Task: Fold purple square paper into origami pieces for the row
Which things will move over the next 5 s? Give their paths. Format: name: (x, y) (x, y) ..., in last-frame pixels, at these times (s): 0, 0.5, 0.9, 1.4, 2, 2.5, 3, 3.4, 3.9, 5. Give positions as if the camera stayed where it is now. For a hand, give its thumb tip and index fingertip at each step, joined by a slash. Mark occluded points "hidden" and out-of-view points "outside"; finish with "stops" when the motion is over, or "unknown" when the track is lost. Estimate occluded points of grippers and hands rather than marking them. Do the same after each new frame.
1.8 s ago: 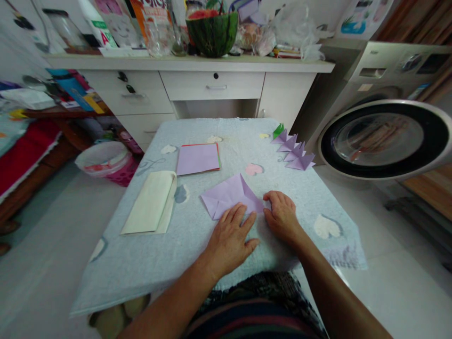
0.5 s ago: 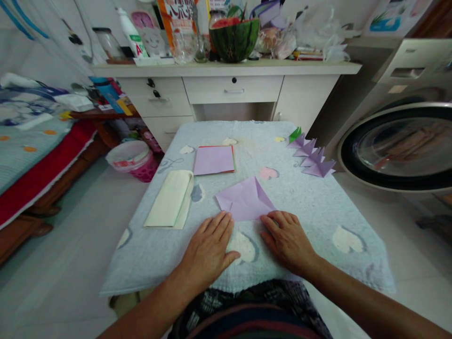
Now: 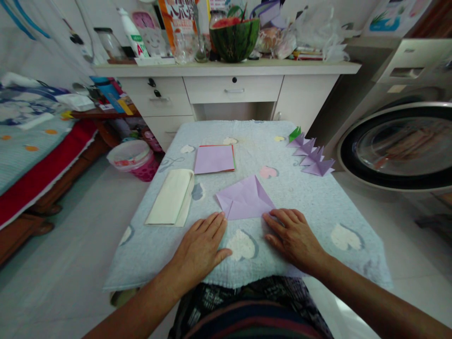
creased purple origami paper: (245, 200) (245, 200) (240, 200) (241, 191) (242, 198) stops
left hand: (229, 248)/(226, 223) (217, 224)/(227, 208) (214, 209)/(233, 194) (220, 208)/(223, 211) (240, 224)/(241, 224) (239, 219)/(241, 220) (238, 209)/(237, 209) (235, 206)/(230, 208) (232, 204)/(229, 208) (232, 203)/(228, 207)
right hand: (268, 233)/(263, 218) (274, 214)/(267, 207) (251, 212)/(241, 201) (267, 200)/(256, 203) (271, 212)/(263, 210) (271, 211)/(263, 212) (271, 213)/(268, 214) stops

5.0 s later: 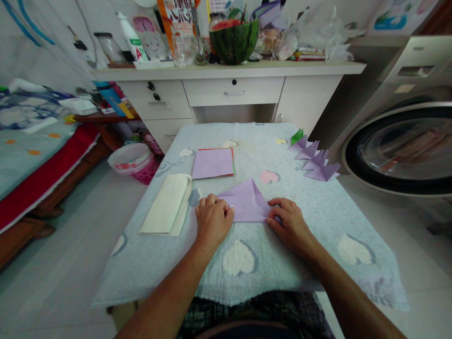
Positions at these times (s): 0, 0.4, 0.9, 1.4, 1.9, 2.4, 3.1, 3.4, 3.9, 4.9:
left hand: (231, 210)/(227, 215) (231, 210)/(226, 215) (231, 210)/(227, 208) (235, 210)/(241, 213) (259, 248)/(251, 217) (259, 248)/(252, 219) (262, 255)/(259, 223) stops

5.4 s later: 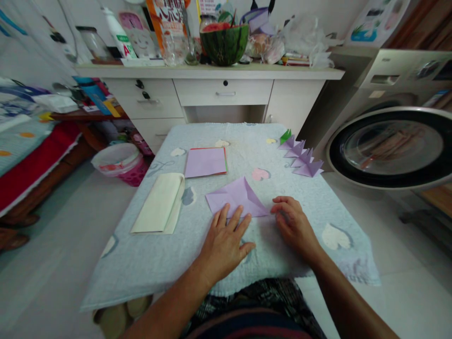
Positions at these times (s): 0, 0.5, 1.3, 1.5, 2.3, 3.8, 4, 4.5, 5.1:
right hand: (278, 216)/(271, 213) (261, 236)/(251, 224) (269, 236)/(261, 222) (278, 233)/(270, 218) (266, 214)/(265, 215) (263, 213)/(265, 214) (264, 213)/(265, 214) (275, 214)/(267, 211) (267, 212)/(265, 208)

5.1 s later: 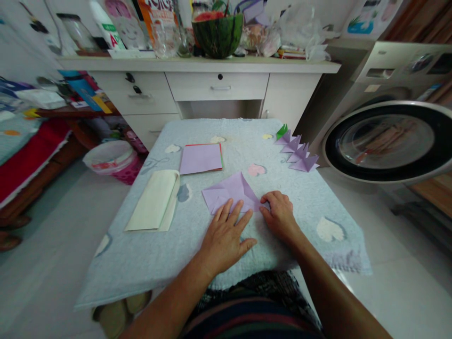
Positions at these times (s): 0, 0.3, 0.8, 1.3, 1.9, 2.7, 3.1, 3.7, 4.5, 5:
left hand: (253, 240)/(252, 212) (253, 241)/(251, 212) (256, 242)/(246, 210) (226, 243)/(224, 216) (218, 240)/(215, 217) (213, 229)/(214, 209) (213, 220)/(217, 197) (210, 212)/(216, 214) (233, 218)/(235, 217) (238, 227)/(237, 229)
right hand: (264, 207)/(262, 203) (264, 215)/(250, 208) (257, 219)/(247, 212) (242, 227)/(237, 211) (251, 230)/(246, 213) (261, 202)/(253, 199) (230, 208)/(226, 190) (250, 202)/(241, 209) (262, 208)/(255, 212) (266, 209)/(258, 211)

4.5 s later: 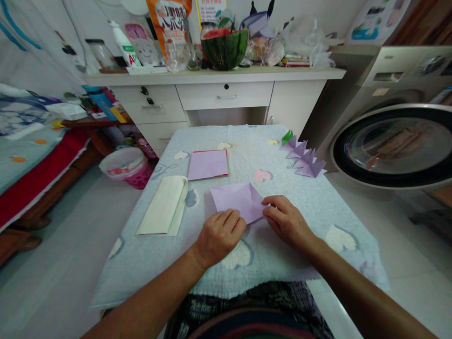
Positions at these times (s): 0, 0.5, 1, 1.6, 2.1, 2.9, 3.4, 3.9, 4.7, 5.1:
left hand: (240, 224)/(242, 224) (244, 233)/(243, 235) (241, 229)/(242, 231) (245, 226)/(247, 228) (242, 230)/(244, 232) (240, 227)/(242, 228) (239, 218)/(239, 221) (233, 213)/(231, 219) (231, 210)/(227, 217) (231, 209)/(227, 215)
right hand: (269, 215)/(261, 218) (273, 215)/(265, 217) (278, 217)/(270, 205) (276, 214)/(264, 210) (270, 217)/(263, 216) (267, 220)/(259, 214) (265, 219)/(262, 221) (268, 218)/(266, 219) (266, 213)/(268, 218) (266, 213)/(268, 217)

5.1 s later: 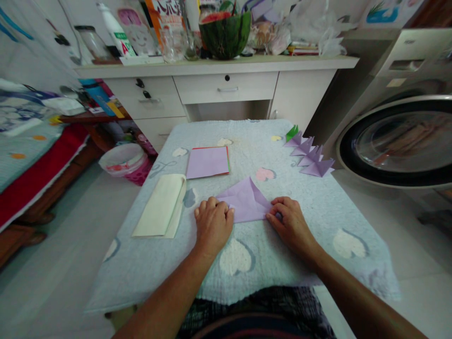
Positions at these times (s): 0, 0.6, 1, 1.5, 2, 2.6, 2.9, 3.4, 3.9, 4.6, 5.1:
left hand: (231, 210)/(227, 216) (230, 212)/(224, 213) (234, 217)/(237, 217) (245, 231)/(244, 214) (247, 234)/(244, 216) (246, 234)/(244, 216) (250, 238)/(248, 217) (256, 244)/(252, 218) stops

